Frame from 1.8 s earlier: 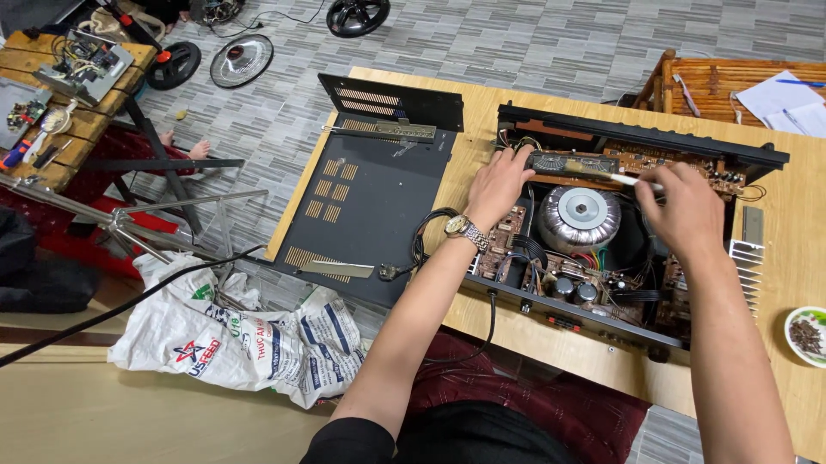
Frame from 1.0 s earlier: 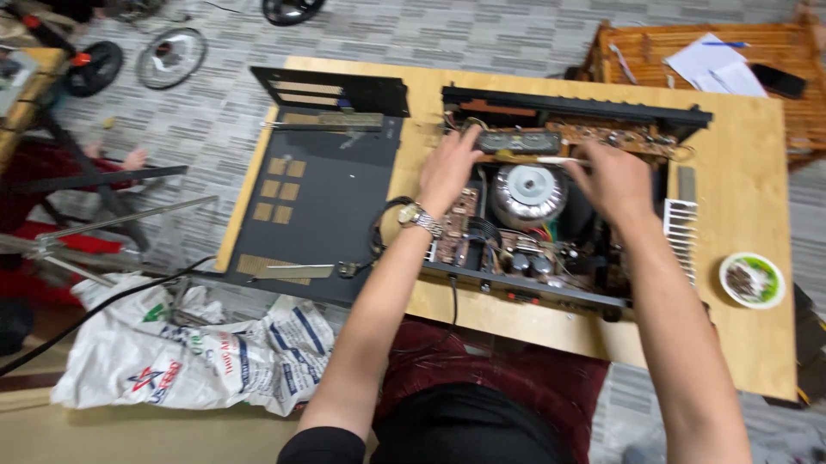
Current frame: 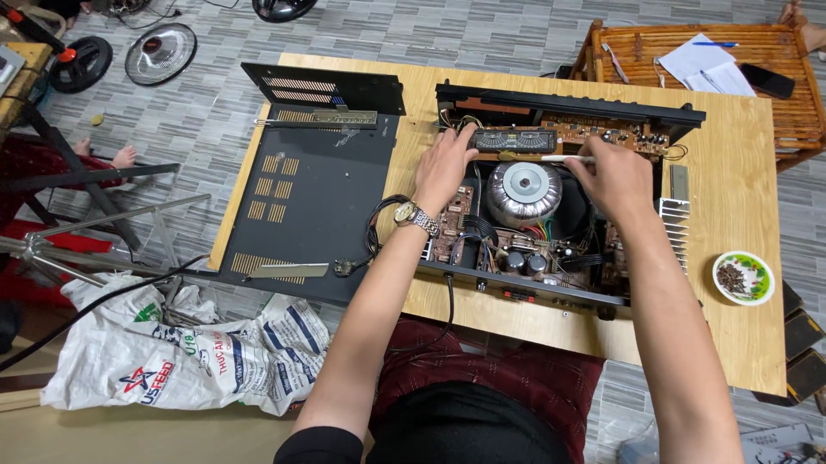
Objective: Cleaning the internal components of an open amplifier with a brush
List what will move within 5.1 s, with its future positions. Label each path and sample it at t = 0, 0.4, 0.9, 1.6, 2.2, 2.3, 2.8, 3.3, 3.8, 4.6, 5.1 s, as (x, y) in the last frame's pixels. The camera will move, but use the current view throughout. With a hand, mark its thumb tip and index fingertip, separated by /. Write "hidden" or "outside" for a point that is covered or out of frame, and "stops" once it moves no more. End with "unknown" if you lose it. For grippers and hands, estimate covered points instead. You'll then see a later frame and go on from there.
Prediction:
white-handled brush with yellow head: (542, 157) (526, 157) (512, 159) (562, 155) (561, 154) (580, 153) (541, 157) (556, 154) (570, 152) (551, 154) (564, 153)
right hand: (571, 160)/(585, 158) (554, 165)/(569, 157) (534, 166)/(543, 156) (596, 157)/(612, 148) (594, 157)/(609, 149) (616, 153)/(633, 147) (573, 160)/(587, 154) (586, 152)/(605, 150) (600, 154)/(619, 150) (583, 156)/(599, 154) (598, 154)/(615, 153)

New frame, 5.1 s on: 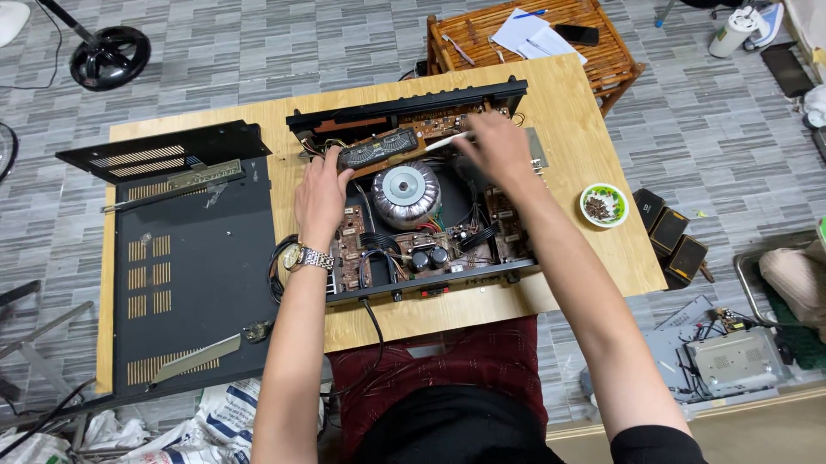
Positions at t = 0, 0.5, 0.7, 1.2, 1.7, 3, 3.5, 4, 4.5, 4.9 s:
white-handled brush with yellow head: (429, 147) (430, 148) (412, 158) (413, 157) (432, 146) (444, 136) (448, 134) (437, 143) (434, 143) (441, 154)
right hand: (456, 140)/(470, 134) (458, 139)/(471, 136) (440, 152)/(452, 145) (440, 149)/(453, 144) (462, 131)/(475, 124) (458, 150)/(465, 147) (460, 147)/(470, 148) (461, 163)/(461, 157) (448, 165)/(455, 155) (474, 179)/(457, 158)

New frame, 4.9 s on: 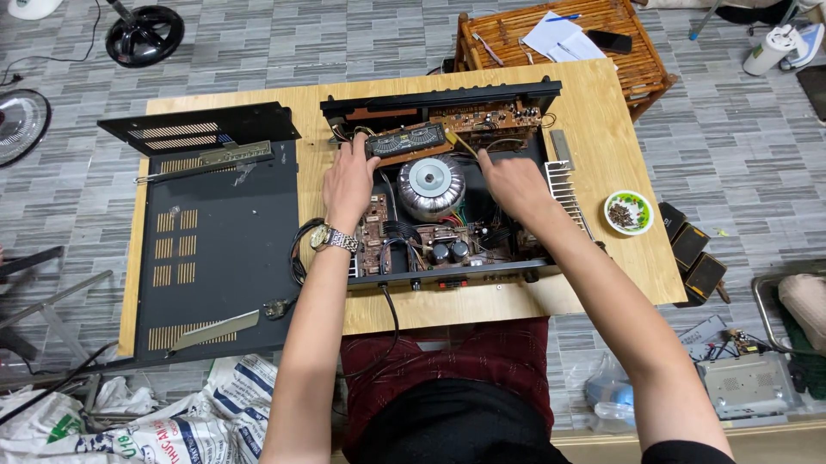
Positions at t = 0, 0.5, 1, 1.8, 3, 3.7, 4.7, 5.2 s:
white-handled brush with yellow head: (469, 150) (474, 135) (478, 148) (479, 142) (476, 152) (475, 151) (473, 132) (478, 138)
right hand: (500, 177)/(484, 155) (490, 146)/(489, 142) (486, 150)/(497, 151) (494, 145)/(504, 147) (489, 152)/(498, 156) (487, 151)/(495, 156) (486, 139)/(491, 139) (491, 144)/(496, 150)

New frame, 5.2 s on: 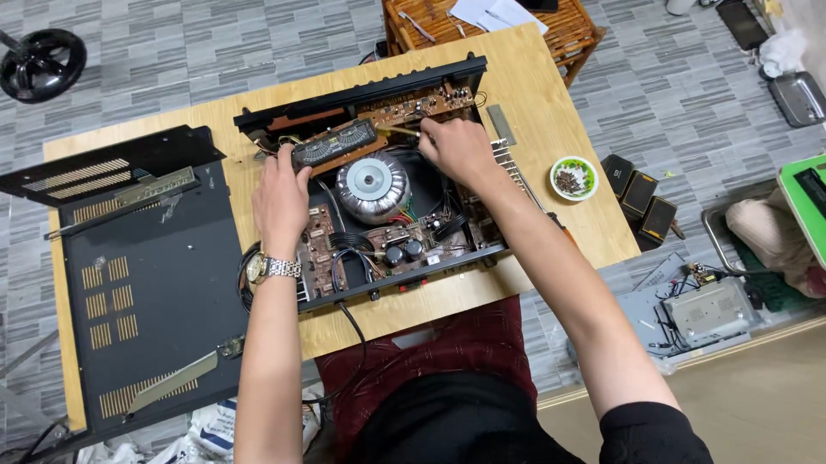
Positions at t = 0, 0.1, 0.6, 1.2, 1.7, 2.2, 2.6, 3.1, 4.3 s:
white-handled brush with yellow head: (410, 131) (413, 134) (408, 149) (400, 120) (393, 113) (394, 121) (394, 123) (394, 128) (341, 158)
left hand: (308, 169)/(293, 147) (309, 168)/(293, 147) (307, 167)/(292, 147) (307, 168)/(291, 146) (306, 169)/(290, 147) (307, 168)/(284, 149) (312, 171)/(289, 153) (307, 169)/(288, 154) (285, 158)/(287, 157)
right hand: (425, 135)/(431, 141) (427, 135)/(434, 140) (423, 146)/(429, 146) (425, 130)/(408, 115) (425, 130)/(398, 115) (420, 133)/(396, 119) (411, 140)/(395, 118) (414, 136)/(397, 121) (357, 154)/(356, 153)

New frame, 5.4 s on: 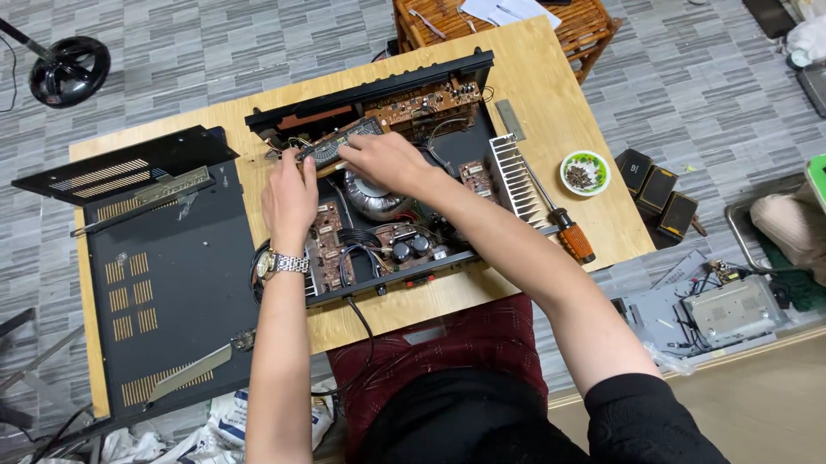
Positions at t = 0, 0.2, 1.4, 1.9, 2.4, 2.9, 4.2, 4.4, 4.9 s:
white-handled brush with yellow head: (343, 165) (353, 157) (374, 116) (356, 137) (362, 158) (368, 122) (326, 147) stops
brown circuit board with glass display: (336, 146) (336, 148) (342, 145) (338, 150) (350, 167) stops
left hand: (307, 160)/(300, 154) (307, 161)/(300, 154) (294, 167)/(298, 151) (294, 161)/(297, 150) (300, 161)/(303, 156) (309, 162)/(307, 170) (307, 161)/(305, 165) stops
right hand: (347, 162)/(349, 159) (365, 153)/(368, 150) (382, 130)/(386, 103) (373, 143)/(362, 120) (376, 173)/(367, 145) (389, 135)/(380, 121) (353, 145)/(361, 151) (360, 150)/(366, 152) (357, 158)/(355, 150)

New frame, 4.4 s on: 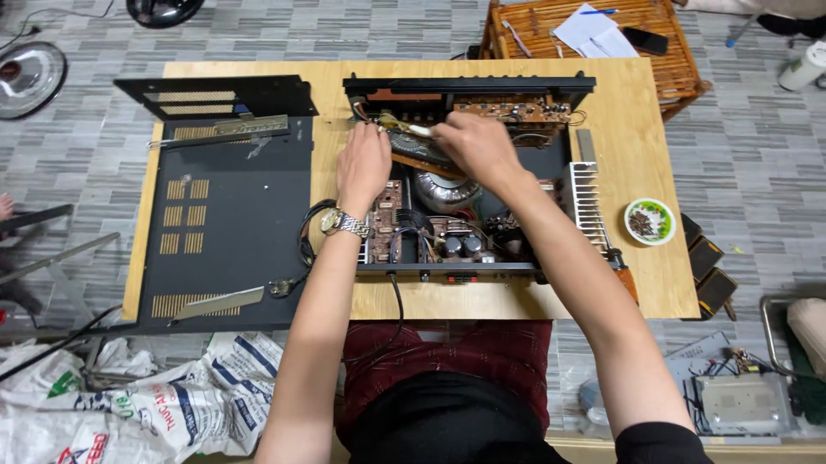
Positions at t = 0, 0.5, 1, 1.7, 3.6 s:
white-handled brush with yellow head: (413, 129) (411, 129) (465, 118) (446, 131) hidden
left hand: (384, 136)/(380, 139) (386, 132)/(382, 137) (393, 135)/(381, 127) (394, 133)/(389, 126) (369, 246)/(365, 238)
right hand: (439, 139)/(445, 141) (434, 145)/(435, 137) (489, 121)/(485, 116) (473, 138)/(467, 130) (524, 209)/(542, 213)

